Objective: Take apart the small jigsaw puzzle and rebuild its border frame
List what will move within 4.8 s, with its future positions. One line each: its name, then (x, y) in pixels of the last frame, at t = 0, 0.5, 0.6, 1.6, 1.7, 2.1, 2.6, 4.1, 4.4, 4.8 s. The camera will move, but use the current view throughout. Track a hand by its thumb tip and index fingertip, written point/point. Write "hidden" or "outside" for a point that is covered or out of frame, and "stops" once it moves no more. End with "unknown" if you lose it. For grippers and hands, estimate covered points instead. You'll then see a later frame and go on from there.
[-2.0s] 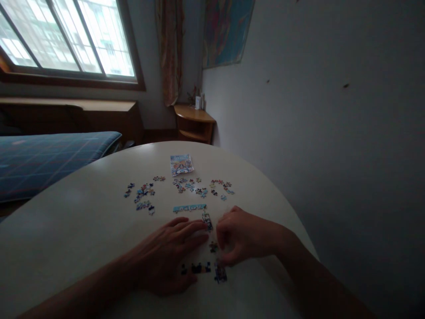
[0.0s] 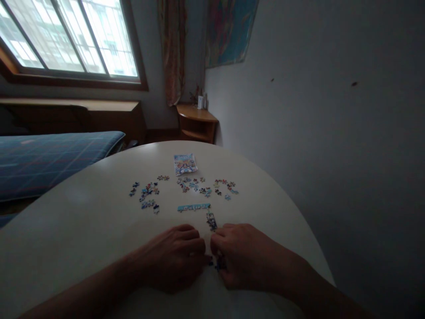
pink and purple puzzle corner section: (220, 263) (219, 263) (218, 264) (219, 259) (220, 259) (220, 255) (219, 255) stops
dark blue and tan puzzle edge strip: (208, 261) hidden hidden hidden hidden hidden hidden (200, 264) (199, 264) (196, 264)
left hand: (201, 268)/(206, 267) (203, 264)/(203, 266) (204, 264)/(203, 266) (201, 263)/(209, 259) (201, 262)/(209, 256) (199, 260)/(211, 255) (201, 259)/(207, 258) (196, 250)/(206, 248) (179, 237)/(190, 221) (180, 246)/(188, 222)
right hand: (224, 271)/(219, 259) (226, 268)/(222, 264) (226, 269)/(222, 265) (229, 267)/(222, 256) (227, 269)/(221, 254) (225, 261)/(220, 250) (224, 258)/(219, 250) (222, 258)/(220, 245) (223, 258)/(218, 246) (206, 269)/(203, 251)

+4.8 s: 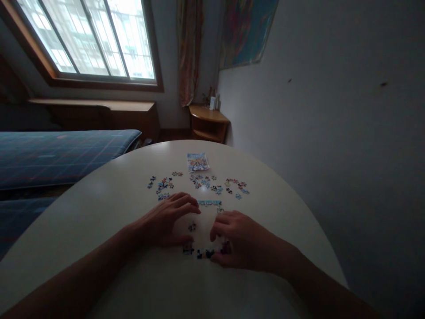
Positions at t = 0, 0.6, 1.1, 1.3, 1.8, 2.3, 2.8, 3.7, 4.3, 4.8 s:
left hand: (192, 237)/(200, 215) (187, 248)/(190, 248) (191, 252)/(192, 252) (192, 251)/(194, 252) (193, 252)/(192, 252) (189, 250)/(189, 255) (194, 250)/(194, 251) (191, 255)/(194, 249) (192, 294)/(207, 271) (192, 294)/(209, 269)
right hand: (217, 259)/(214, 243) (205, 262)/(207, 252) (203, 254)/(208, 252) (202, 254)/(207, 252) (201, 255)/(207, 253) (201, 255)/(205, 250) (199, 256)/(202, 252) (229, 251)/(226, 243) (237, 241)/(234, 239) (232, 231)/(232, 229)

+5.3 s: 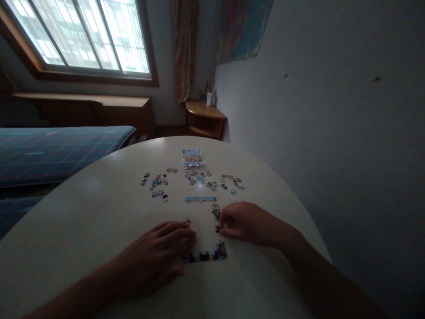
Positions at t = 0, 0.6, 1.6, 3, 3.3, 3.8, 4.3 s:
black and white patterned puzzle piece: hidden hidden hidden (229, 191) (228, 194) (228, 201) (201, 215)
left hand: (183, 269)/(199, 245) (180, 279)/(202, 265) (176, 247)/(192, 235) (176, 231)/(189, 223) (175, 235)/(189, 225) (174, 235)/(188, 227) (177, 229)/(190, 222)
right hand: (224, 232)/(223, 229) (223, 233)/(222, 230) (232, 195)/(232, 191) (226, 193)/(221, 192) (227, 198)/(223, 193) (229, 205)/(226, 200) (203, 212)/(201, 212)

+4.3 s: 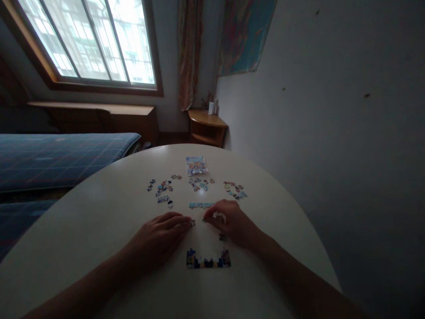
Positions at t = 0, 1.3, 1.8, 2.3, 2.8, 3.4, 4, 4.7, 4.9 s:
orange and blue puzzle piece: (193, 223) (189, 218) (188, 220) (188, 220) (193, 235) stops
black and white patterned puzzle piece: (205, 221) (194, 228) (198, 228) (197, 229) (194, 224) stops
left hand: (182, 234)/(195, 228) (176, 237)/(192, 222) (172, 226)/(179, 227) (173, 227)/(183, 223) (178, 246)/(193, 243) (184, 247)/(194, 244) (169, 216)/(175, 212) (159, 208)/(169, 199) (163, 208)/(169, 202)
right hand: (207, 218)/(205, 218) (198, 224)/(193, 226) (202, 224)/(197, 226) (201, 224)/(197, 226) (198, 221)/(195, 223) (193, 222)/(190, 223) (199, 224)/(194, 224) (227, 191)/(224, 186) (232, 187)/(232, 181)

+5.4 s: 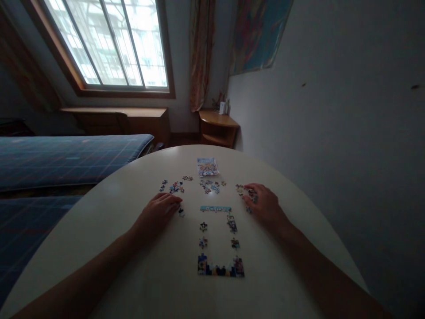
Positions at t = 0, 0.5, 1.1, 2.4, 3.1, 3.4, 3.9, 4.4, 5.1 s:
left hand: (178, 205)/(181, 203) (175, 205)/(177, 201) (170, 210)/(178, 210) (182, 242)/(202, 225) (181, 256)/(204, 223) (181, 261)/(205, 230) (180, 262)/(205, 230) (181, 258)/(203, 230) (167, 190)/(166, 181)
right hand: (245, 195)/(244, 187) (244, 194)/(242, 186) (237, 196)/(235, 188) (207, 260)/(200, 238) (210, 247)/(202, 226) (211, 244)/(203, 225) (212, 245)/(203, 225) (228, 209)/(223, 198) (238, 188)/(239, 182)

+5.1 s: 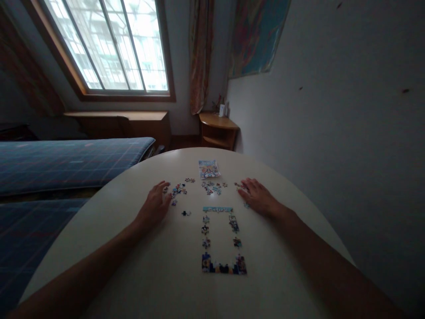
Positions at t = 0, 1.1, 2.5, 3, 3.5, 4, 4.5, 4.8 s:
left hand: (170, 192)/(169, 183) (175, 184)/(175, 183) (177, 185)/(176, 184) (173, 185)/(173, 179) (174, 184)/(172, 174) (174, 185)/(173, 174) (175, 182)/(172, 173) (175, 183)/(174, 181)
right hand: (239, 189)/(240, 183) (246, 180)/(244, 181) (251, 182)/(248, 179) (255, 179)/(251, 175) (255, 179)/(250, 176) stops

